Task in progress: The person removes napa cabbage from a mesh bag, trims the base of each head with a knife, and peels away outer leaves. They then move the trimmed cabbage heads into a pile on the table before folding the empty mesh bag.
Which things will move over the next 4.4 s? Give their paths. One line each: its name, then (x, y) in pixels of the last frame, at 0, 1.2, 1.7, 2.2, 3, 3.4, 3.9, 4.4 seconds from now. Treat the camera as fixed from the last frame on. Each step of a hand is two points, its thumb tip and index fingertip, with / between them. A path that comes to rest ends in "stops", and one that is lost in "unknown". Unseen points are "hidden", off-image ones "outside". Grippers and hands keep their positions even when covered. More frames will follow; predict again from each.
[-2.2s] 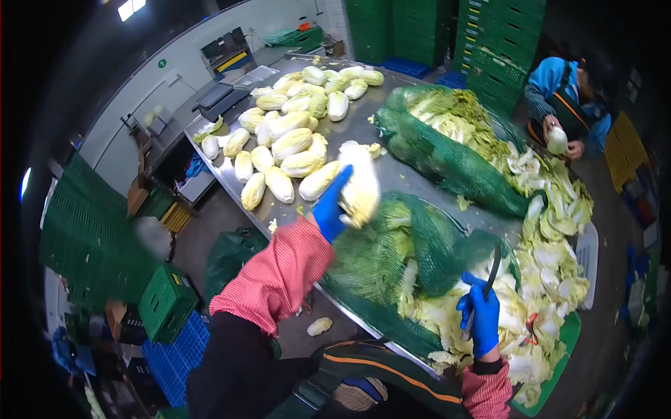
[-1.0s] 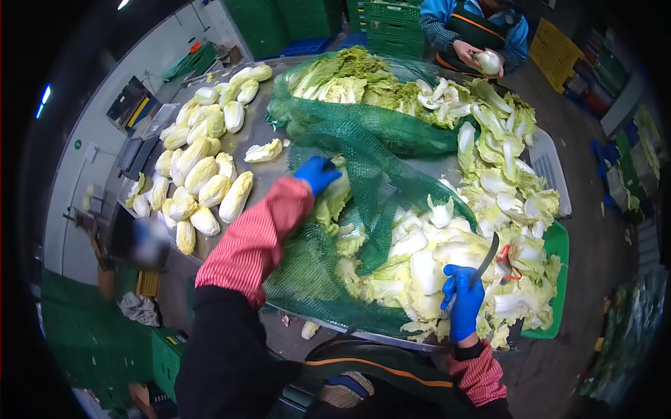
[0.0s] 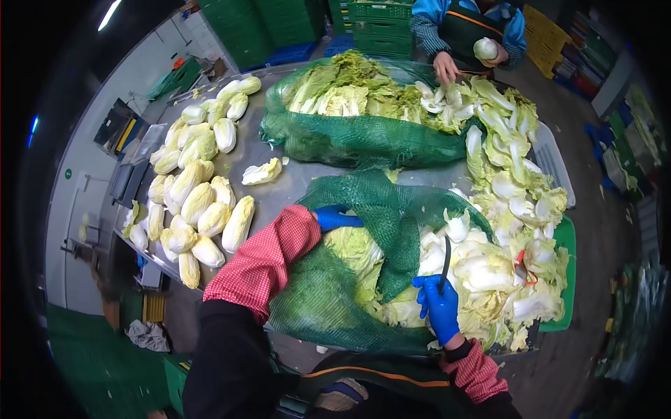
curved knife: (445, 269) (494, 267) (504, 274) hidden hidden (502, 261) (499, 279) (499, 276)
green mesh bag: (356, 251) (371, 238) stops
napa cabbage head: (351, 251) (412, 343) (481, 284) (478, 276) (472, 283) (480, 275) (459, 274) (465, 283)
left hand: (362, 225)/(348, 217) (406, 354)/(414, 298) (476, 308)/(477, 250) (475, 299)/(473, 243) (461, 308)/(463, 252) (471, 288)/(467, 246) (393, 242)/(372, 226) (461, 276)/(452, 260)
right hand: (428, 281)/(423, 284) (479, 279)/(472, 280) (502, 300)/(501, 283) (495, 292)/(497, 284) (500, 283)/(499, 281) (495, 279)/(502, 272) (494, 301)/(500, 296) (483, 293)/(497, 289)

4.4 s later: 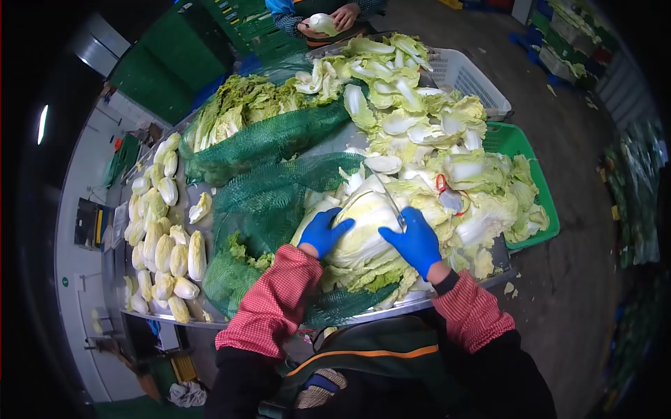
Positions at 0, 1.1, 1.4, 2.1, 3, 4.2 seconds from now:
curved knife: (395, 208) (401, 218) (403, 220) (373, 198) (397, 206) (391, 200)
napa cabbage head: (362, 228) (370, 230) (367, 235) (355, 229) (352, 219) (312, 225)
left hand: (353, 223)/(346, 212) (355, 217)/(344, 222) (317, 205)/(310, 206) (339, 209)/(351, 212) (362, 215)/(334, 184) (273, 211)/(307, 190)
right hand: (382, 231)/(403, 222) (376, 217)/(395, 199) (399, 254)/(411, 244) (376, 227)/(389, 214) (403, 239)/(405, 226) (380, 235)/(388, 200)

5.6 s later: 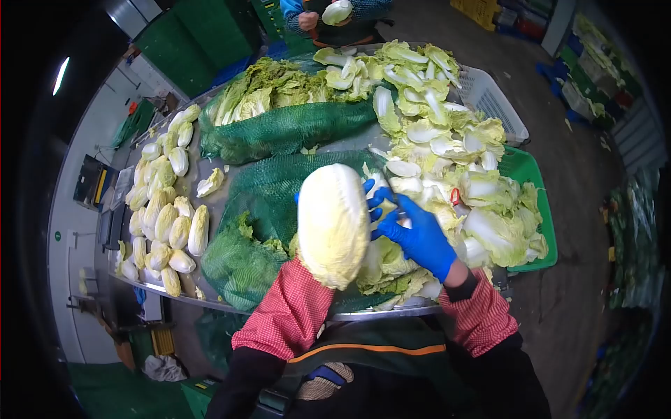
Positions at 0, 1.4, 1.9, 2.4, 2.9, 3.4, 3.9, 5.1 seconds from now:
curved knife: (390, 195) (421, 189) (385, 193) (389, 195) (390, 221) (399, 197) (391, 184) (397, 187)
napa cabbage head: (333, 224) (356, 236) (359, 234) (362, 243) (361, 233) (369, 242) (366, 216) (346, 229)
left hand: (322, 199)/(352, 181) (318, 207)/(359, 205) (333, 207)/(359, 204) (334, 212)/(366, 214) (342, 208)/(355, 201) (350, 216)/(361, 206) (324, 180)/(364, 176) (313, 195)/(366, 183)
right hand: (380, 225)/(387, 192) (410, 218)/(414, 193) (382, 226)/(383, 205) (389, 238)/(383, 207) (376, 239)/(389, 195) (398, 239)/(399, 214) (387, 218)/(389, 190) (389, 230)/(398, 199)

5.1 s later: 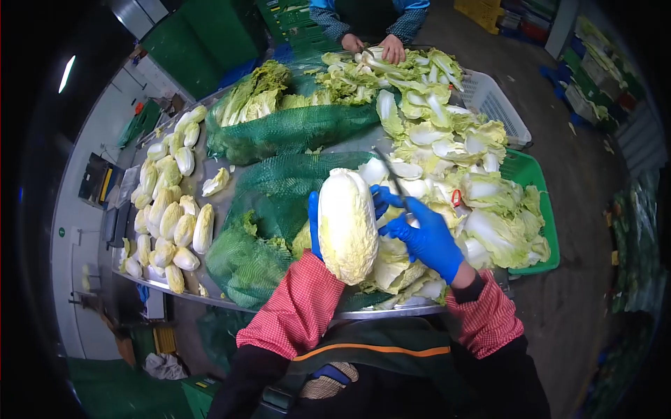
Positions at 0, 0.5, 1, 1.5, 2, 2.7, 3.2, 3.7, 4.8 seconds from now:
curved knife: (396, 185) (392, 194) (408, 195) hidden hidden (361, 200) (392, 192) (299, 173) (303, 165)
napa cabbage head: (347, 225) (359, 234) (375, 235) (364, 237) (363, 251) (355, 234) (345, 238) (332, 202) (153, 221)
left hand: (315, 192)/(367, 181) (347, 208)/(367, 206) (380, 221)/(373, 203) (367, 229)/(368, 206) (355, 252)/(365, 213) (327, 213)/(341, 206) (296, 207)/(338, 198) (256, 214)/(286, 200) (201, 231)/(190, 235)
right hand: (388, 226)/(398, 198) (384, 235)/(396, 200) (404, 236)/(411, 207) (425, 226)/(419, 203) (435, 211)/(431, 201) (361, 240)/(370, 203) (386, 221)/(401, 192) (301, 205)/(307, 193) (301, 201)/(303, 192)

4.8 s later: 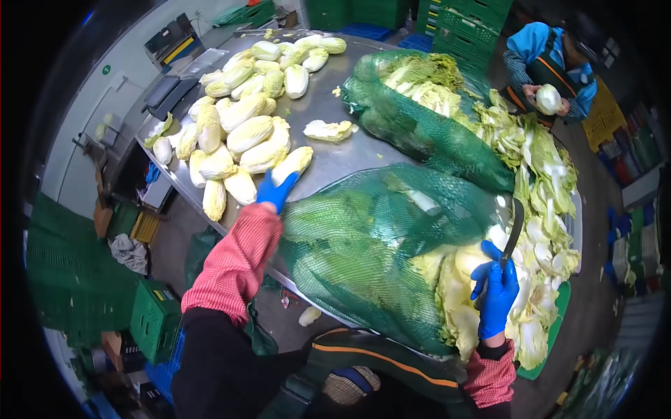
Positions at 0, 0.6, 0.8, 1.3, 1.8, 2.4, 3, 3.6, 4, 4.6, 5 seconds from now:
curved knife: (513, 233) (541, 275) (555, 281) (504, 293) (490, 298) (486, 294) (530, 295) hidden hidden (539, 295) (551, 330)
green mesh bag: (377, 241) (408, 242) (411, 206) (386, 243) (352, 228) (396, 210) stops
napa cabbage head: hidden (396, 273) (420, 275) (424, 285) (405, 300) (422, 296) (491, 285) (490, 293) (494, 295) (485, 305) (489, 304)
leafy green napa cabbage: hidden (392, 206) (442, 224) (406, 198) (408, 204) stops
left hand: (294, 177)/(271, 169) (324, 101)/(341, 104) outside (354, 191)/(345, 160) (376, 329)/(358, 324) (430, 323)/(449, 278) (498, 310)/(503, 259) (497, 315)/(505, 267) (503, 314)/(513, 269) (498, 295)/(500, 277) (502, 289)/(500, 272)
right hand: (494, 263)/(488, 250) (526, 297)/(517, 287) (535, 303)/(526, 291) (494, 318)/(488, 308) (478, 313)/(479, 307) (476, 311)/(477, 306) (518, 314)/(518, 304) (513, 320)/(514, 318) (512, 311)/(510, 308) (527, 316)/(529, 314) (534, 339)/(533, 337)

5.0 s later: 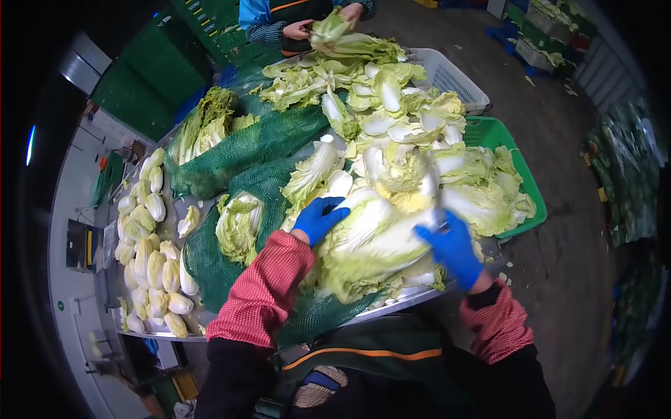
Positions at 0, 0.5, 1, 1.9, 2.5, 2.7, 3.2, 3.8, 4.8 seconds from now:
curved knife: (436, 197) (389, 198) (396, 194) (490, 116) (381, 188) (378, 186) (378, 170) (355, 185) (362, 179)
napa cabbage head: (359, 233) (359, 234) (358, 239) (380, 222) (368, 221) (366, 223) (342, 219) (332, 227) (292, 233)
left hand: (347, 213)/(343, 200) (346, 213)/(333, 189) (363, 209)/(358, 206) (392, 201)/(366, 172) (353, 207)/(360, 204) (356, 199)/(351, 200) (327, 220)/(311, 199) (292, 214)/(322, 202) (251, 224)/(297, 204)
right hand: (417, 226)/(424, 221) (381, 219)/(398, 203) (384, 231)/(398, 225) (452, 170)/(459, 160) (382, 210)/(394, 197) (375, 208)/(385, 194) (376, 211)/(378, 177) (347, 226)/(353, 198) (360, 225)/(373, 187)

